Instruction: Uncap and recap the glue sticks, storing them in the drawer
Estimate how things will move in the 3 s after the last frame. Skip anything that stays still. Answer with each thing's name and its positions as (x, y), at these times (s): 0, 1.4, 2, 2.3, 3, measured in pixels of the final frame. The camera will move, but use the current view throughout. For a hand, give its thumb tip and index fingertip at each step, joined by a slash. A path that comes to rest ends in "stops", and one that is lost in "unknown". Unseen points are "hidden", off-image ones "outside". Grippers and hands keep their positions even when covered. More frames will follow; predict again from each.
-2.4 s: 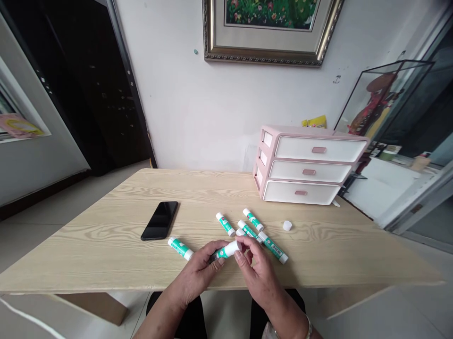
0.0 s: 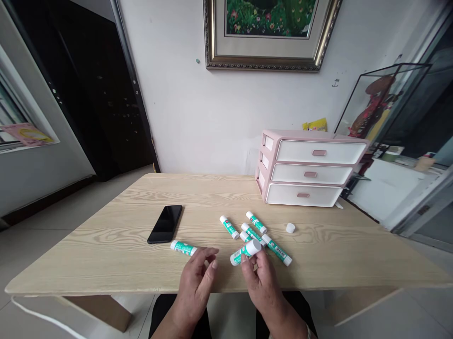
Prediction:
green and white glue stick: (184, 249) (196, 246) (202, 253) (221, 270) (226, 286)
white glue stick cap: (255, 247) (231, 248) stops
white glue stick cap: (290, 228) (290, 227) (288, 224) (254, 251) (237, 276)
left hand: (213, 258)/(217, 252) (194, 251)/(197, 244) (206, 258)/(208, 248) (223, 276)/(229, 266) (228, 297)/(233, 277)
right hand: (242, 256)/(241, 249) (291, 227)/(289, 220) (288, 222)/(286, 216) (259, 250)/(248, 240) (243, 284)/(235, 261)

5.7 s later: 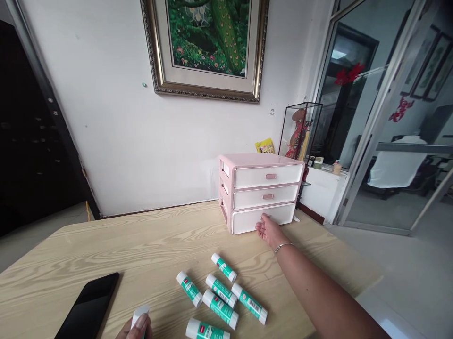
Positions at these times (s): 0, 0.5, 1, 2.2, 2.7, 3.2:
green and white glue stick: hidden hidden hidden (181, 331) (252, 211) (253, 228)
green and white glue stick: (250, 303) (250, 303) (250, 303) (204, 330) (258, 210) (253, 224)
white glue stick cap: hidden hidden hidden (176, 318) (246, 211) hidden
white plastic drawer with pink handle: (264, 218) (272, 228) (283, 241) stops
right hand: (261, 214)/(258, 218) (270, 224)/(269, 231) (280, 238)/(280, 244) outside/(179, 327) (256, 219)/(253, 213) (252, 230)/(254, 227)

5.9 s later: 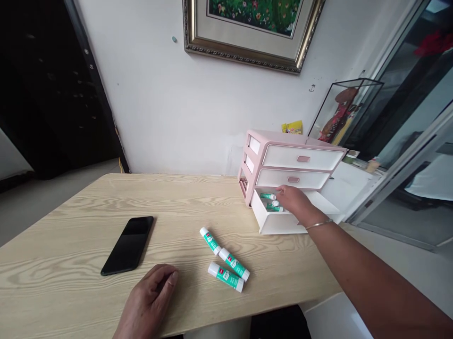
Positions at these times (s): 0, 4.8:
left hand: (178, 273)/(179, 276) (179, 267)/(180, 260)
right hand: (274, 194)/(273, 193) (256, 219)/(263, 205)

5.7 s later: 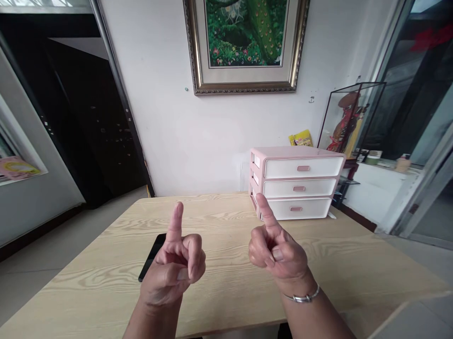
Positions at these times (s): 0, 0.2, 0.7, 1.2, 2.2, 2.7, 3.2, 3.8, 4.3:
left hand: (189, 268)/(181, 204) (188, 260)/(184, 205) (193, 237)/(184, 196) (194, 244)/(186, 201) (197, 242)/(186, 203) (197, 243)/(186, 203) (196, 243)/(185, 204) (195, 239)/(186, 203) (210, 232)/(213, 234)
right hand: (270, 253)/(254, 194) (262, 243)/(248, 196) (251, 226)/(245, 190) (250, 231)/(243, 195) (249, 233)/(245, 198) (249, 232)/(246, 197) (250, 230)/(248, 195) (248, 228)/(245, 194) (248, 214)/(247, 211)

